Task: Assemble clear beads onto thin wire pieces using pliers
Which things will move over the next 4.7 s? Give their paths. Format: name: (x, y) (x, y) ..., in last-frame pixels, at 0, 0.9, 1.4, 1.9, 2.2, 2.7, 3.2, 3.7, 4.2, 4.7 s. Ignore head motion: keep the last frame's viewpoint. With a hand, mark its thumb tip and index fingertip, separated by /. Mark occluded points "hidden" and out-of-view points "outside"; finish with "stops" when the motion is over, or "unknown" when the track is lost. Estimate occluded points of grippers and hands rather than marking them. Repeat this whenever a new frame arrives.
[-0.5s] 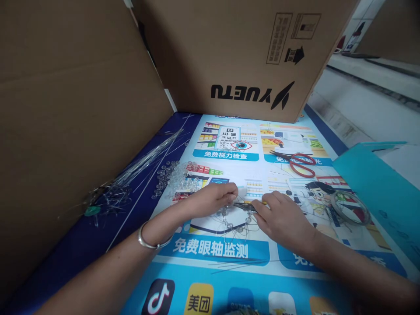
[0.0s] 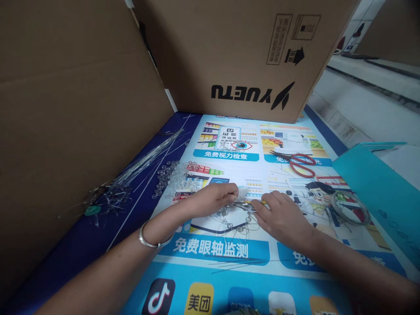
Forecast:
yellow-handled pliers: (251, 207) (253, 206) (252, 206) (251, 206) (252, 205) (253, 206) (253, 206) (253, 206) (252, 206) (268, 200)
right hand: (258, 213)/(253, 203) (258, 213)/(253, 202) (259, 213)/(253, 203) (258, 211)/(252, 203) (258, 211)/(253, 204) (258, 214)/(254, 204) (259, 211)/(253, 204) (259, 211)/(254, 204) (260, 211)/(255, 204) (274, 207)/(268, 196)

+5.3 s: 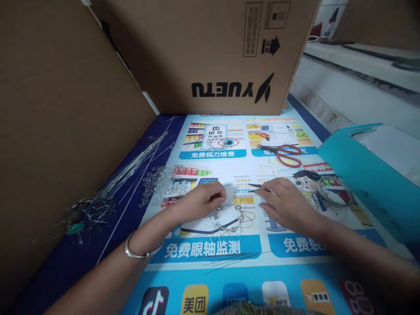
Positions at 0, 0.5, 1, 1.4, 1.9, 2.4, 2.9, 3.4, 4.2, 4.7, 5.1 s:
left hand: (222, 199)/(223, 202) (224, 200)/(225, 203) (219, 202)/(222, 203) (223, 200)/(228, 200) (221, 195)/(221, 198) (225, 198)/(225, 201) (228, 202)/(229, 204) (229, 205)/(230, 208) (232, 207)/(231, 208) (230, 204)/(231, 208) (225, 200)/(226, 202)
right hand: (262, 206)/(256, 194) (251, 225)/(238, 222) (252, 223)/(240, 221) (251, 223)/(241, 222) (252, 223)/(241, 221) (249, 218)/(238, 211) (249, 217)/(235, 210) (248, 216)/(239, 213) (250, 215)/(240, 214) (249, 214)/(239, 212) (261, 204)/(255, 189)

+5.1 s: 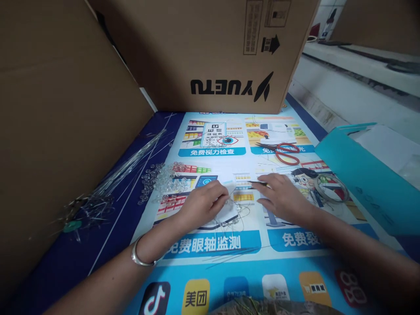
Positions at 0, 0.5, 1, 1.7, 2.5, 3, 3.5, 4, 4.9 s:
yellow-handled pliers: (266, 186) (269, 186) (258, 197) (255, 200) (255, 201) (255, 201) (255, 201) (257, 200) (258, 195)
beaded wire piece: (230, 213) (228, 212) (231, 211) (232, 212) (231, 212) (231, 212) (231, 213) (229, 211) (228, 204)
left hand: (226, 197)/(227, 198) (224, 194)/(225, 197) (225, 196)/(226, 197) (227, 198)/(226, 197) (227, 199)/(226, 201) (226, 199)/(227, 201) (227, 199)/(228, 201) (226, 197)/(227, 197) (224, 190)/(225, 188)
right hand: (261, 200)/(255, 186) (272, 191)/(270, 181) (258, 206)/(259, 197) (255, 208)/(256, 199) (255, 206)/(256, 201) (256, 206)/(256, 201) (256, 206)/(256, 201) (258, 205)/(257, 199) (259, 201)/(257, 193)

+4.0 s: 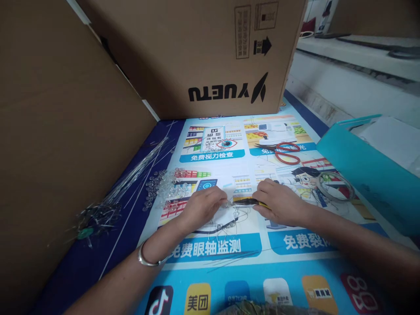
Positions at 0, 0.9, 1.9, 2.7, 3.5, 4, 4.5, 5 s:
yellow-handled pliers: (255, 202) (256, 197) (257, 188) (262, 184) stops
beaded wire piece: (228, 214) (227, 208) (224, 206) (219, 205) (215, 208) (219, 209) (218, 210) (216, 212)
left hand: (224, 201)/(225, 201) (222, 193)/(223, 191) (220, 193)/(222, 188) (209, 199)/(212, 195) (204, 198)/(209, 195) (208, 199)/(213, 196) (209, 201)/(214, 197) (206, 204)/(211, 202)
right hand: (256, 208)/(256, 201) (258, 203)/(256, 195) (260, 197)/(253, 184) (232, 202)/(232, 204) (228, 201)/(230, 205) (229, 190)/(233, 194) (232, 205)/(227, 205) (232, 210)/(233, 213)

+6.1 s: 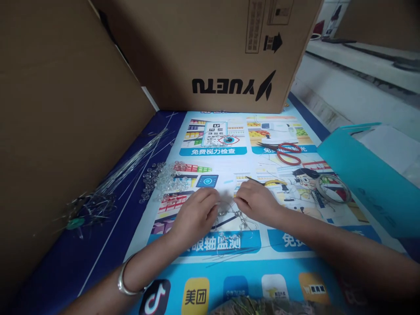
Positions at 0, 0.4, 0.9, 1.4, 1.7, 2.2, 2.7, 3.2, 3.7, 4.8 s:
beaded wire piece: (229, 214) (238, 214) (235, 202) (234, 206) (234, 206) (234, 206) (233, 206) (233, 206) (234, 201) (232, 199)
left hand: (216, 207)/(224, 203) (232, 243)/(247, 224) (230, 218)/(238, 199) (229, 219)/(237, 200) (229, 219)/(236, 201) (230, 220)/(235, 201) (231, 220)/(234, 202) (231, 218)/(234, 199) (232, 219)/(234, 202) (224, 212)/(234, 199)
right hand: (236, 199)/(241, 202) (238, 198)/(240, 200) (245, 194)/(239, 190) (249, 221)/(241, 206) (250, 228)/(240, 214) (251, 231)/(240, 221) (255, 228)/(246, 223) (256, 224)/(248, 218) (243, 194)/(239, 190) (242, 191)/(238, 187)

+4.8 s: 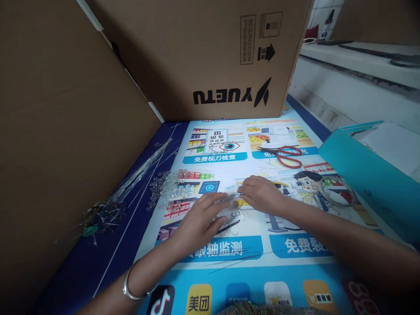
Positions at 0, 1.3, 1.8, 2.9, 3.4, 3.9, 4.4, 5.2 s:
beaded wire piece: (232, 205) (229, 212) (225, 218) (226, 215) (225, 214) (228, 212) (231, 206) (228, 200)
left hand: (224, 217)/(233, 205) (221, 219)/(227, 206) (209, 220)/(216, 209) (213, 227)/(219, 207) (213, 227)/(217, 208) (219, 217)/(224, 205) (228, 204)/(229, 204) (224, 273)/(226, 262)
right hand: (242, 196)/(239, 192) (254, 220)/(243, 216) (256, 220)/(243, 215) (252, 233)/(240, 219) (252, 227)/(241, 218) (252, 225)/(241, 216) (256, 216)/(246, 208) (258, 236)/(255, 232)

